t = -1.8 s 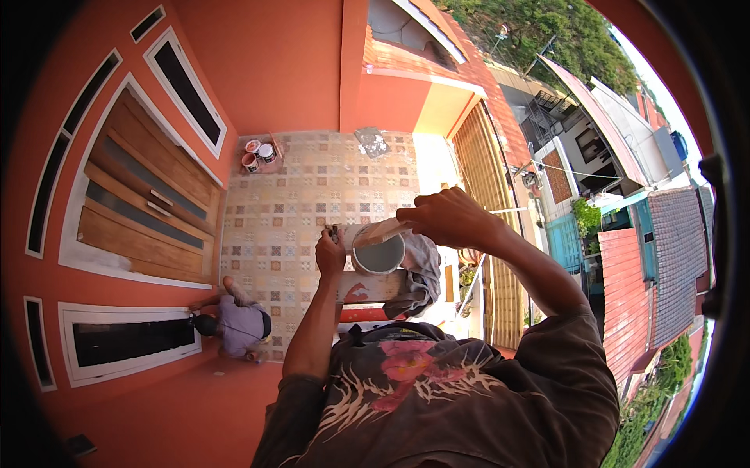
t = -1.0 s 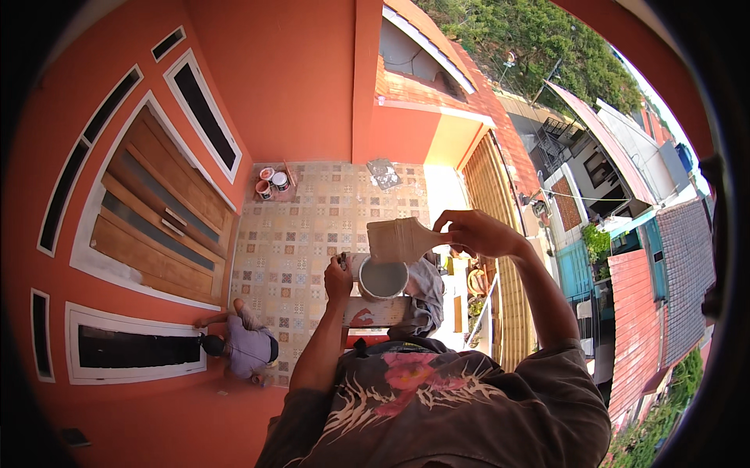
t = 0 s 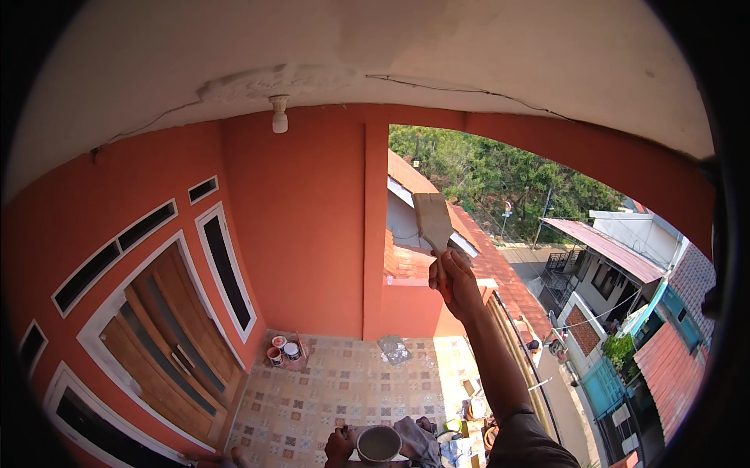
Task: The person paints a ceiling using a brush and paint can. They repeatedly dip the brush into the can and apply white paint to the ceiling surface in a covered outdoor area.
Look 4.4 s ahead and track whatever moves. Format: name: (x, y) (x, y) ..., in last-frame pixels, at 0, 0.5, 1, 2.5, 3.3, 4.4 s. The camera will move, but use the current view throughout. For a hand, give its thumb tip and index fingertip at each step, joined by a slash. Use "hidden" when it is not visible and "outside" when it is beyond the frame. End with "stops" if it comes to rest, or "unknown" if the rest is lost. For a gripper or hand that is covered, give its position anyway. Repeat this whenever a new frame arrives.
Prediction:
wide paint brush: (436, 228) (393, 121) (390, 94) (398, 86) (394, 85) (397, 106)
left hand: (351, 432)/(342, 434) (354, 432)/(341, 431) (353, 411)/(346, 412) (288, 52)/(271, 61) (286, 59)/(275, 62) (283, 61)/(269, 64)
right hand: (446, 252)/(435, 257) (402, 136)/(394, 144) (394, 109)/(390, 110) (403, 98)/(402, 100) (398, 92)/(398, 98) (401, 112)/(400, 121)

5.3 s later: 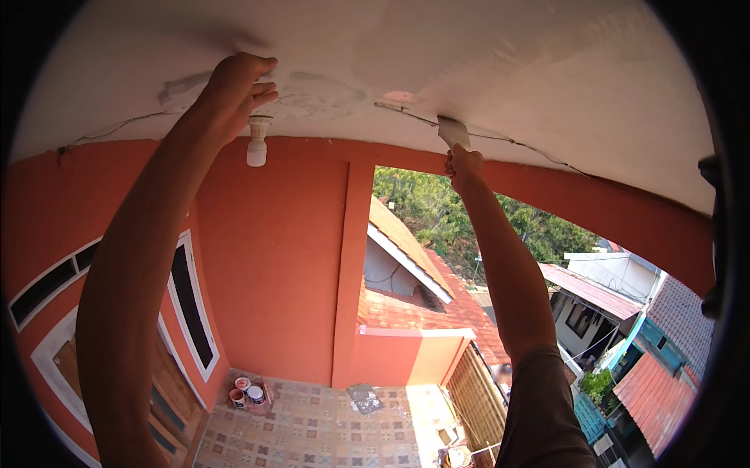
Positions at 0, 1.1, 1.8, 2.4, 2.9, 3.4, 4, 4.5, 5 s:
wide paint brush: (455, 136) (436, 136) (427, 125) (407, 124) (399, 115) (416, 126) (395, 121) (394, 125) (408, 115)
right hand: (454, 146)/(451, 153) (437, 150)/(437, 154) (430, 138)/(430, 144) (406, 134)/(407, 142) (396, 124)/(395, 132) (418, 148)/(408, 164) (397, 138)/(391, 153) (395, 136)/(391, 149) (411, 131)/(403, 149)

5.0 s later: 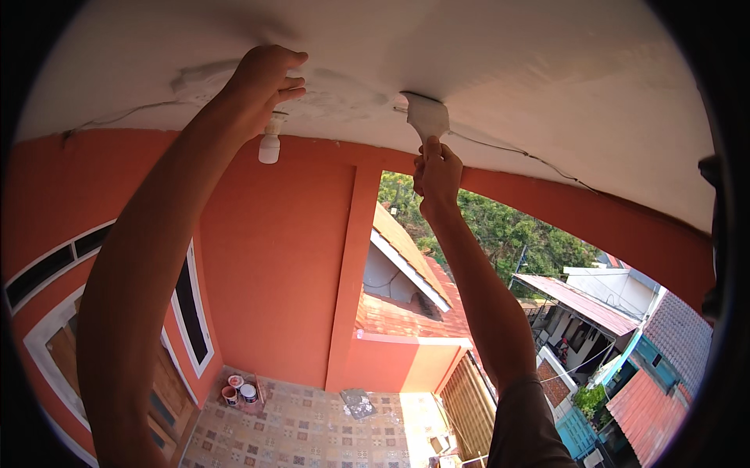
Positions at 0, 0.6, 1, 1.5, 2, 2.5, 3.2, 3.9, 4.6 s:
wide paint brush: (429, 121) (416, 121) (410, 129) (457, 135) (424, 128) (463, 128) (474, 121) (495, 124) (503, 112)
right hand: (432, 137)/(422, 155) (413, 141)/(408, 155) (408, 142)/(403, 157) (459, 144)/(453, 155) (424, 134)/(420, 149) (467, 143)/(458, 160) (471, 145)/(463, 162) (509, 141)/(498, 161) (504, 140)/(491, 158)

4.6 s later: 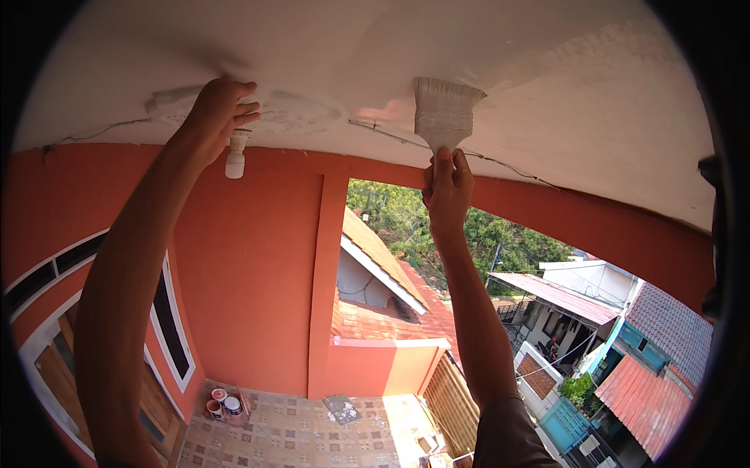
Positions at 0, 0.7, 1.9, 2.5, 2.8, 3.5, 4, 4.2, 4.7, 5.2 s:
wide paint brush: (444, 121) (468, 124) (494, 129) (481, 119) (438, 140) (455, 128) (400, 144) (406, 153) (414, 184) (367, 144)
left hand: (251, 87)/(231, 89) (254, 85)/(235, 92) (251, 86)/(245, 91) (243, 84)/(222, 85) (243, 84)/(225, 85) (269, 109)/(246, 100) (263, 99)/(241, 93) (266, 93)/(243, 86) (280, 90)/(251, 83) (260, 98)/(235, 93)
right hand: (445, 147)/(434, 165) (485, 151)/(464, 175) (512, 154)/(496, 183) (479, 146)/(458, 168) (442, 162)/(434, 192) (460, 158)/(438, 188) (403, 160)/(388, 180) (409, 161)/(396, 182) (412, 191)/(407, 208) (363, 152)/(357, 167)

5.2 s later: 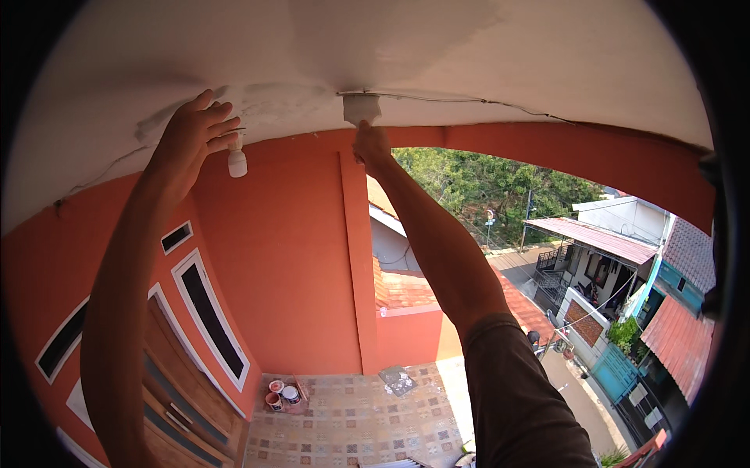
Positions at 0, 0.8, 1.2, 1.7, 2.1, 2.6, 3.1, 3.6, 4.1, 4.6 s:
wide paint brush: (362, 112) (386, 111) (367, 108) (392, 112) (347, 167) (479, 428) outside outside outside outside
left hand: (229, 98)/(210, 100) (231, 104)/(210, 107) (221, 111)/(203, 112) (224, 115)/(207, 115) (226, 151)/(215, 144) (311, 437)/(323, 428) outside outside outside outside
right hand: (360, 121)/(357, 137) (383, 121)/(380, 133) (368, 123)/(367, 129) (389, 121)/(387, 130) (361, 179)/(365, 205) (498, 432)/(502, 428) outside outside outside outside

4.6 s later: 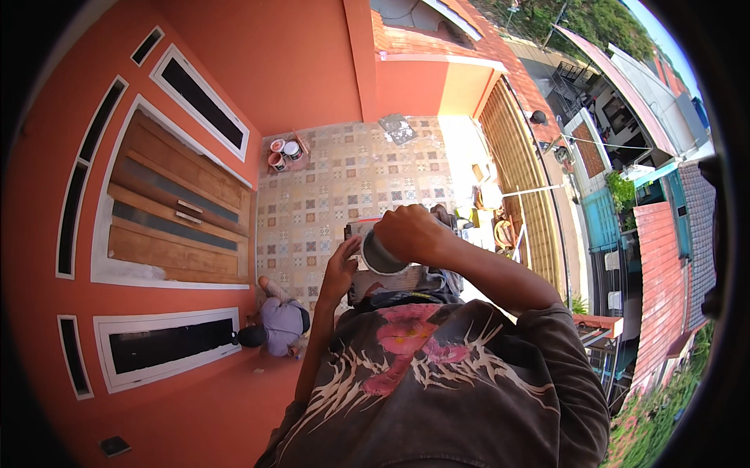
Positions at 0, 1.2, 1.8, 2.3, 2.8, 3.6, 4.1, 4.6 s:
wide paint brush: (387, 243) (392, 246) (393, 245) (385, 243) (415, 247) (416, 236) (436, 241) (462, 188)
left hand: (355, 264)/(356, 237) (393, 282)/(365, 236) stops
right hand: (394, 241)/(396, 235) (403, 247)/(411, 242) (416, 243)/(405, 235) (420, 249)/(405, 237) (450, 244)/(436, 240) (449, 231)/(450, 228) (463, 233)/(464, 232) (497, 185)/(503, 201)

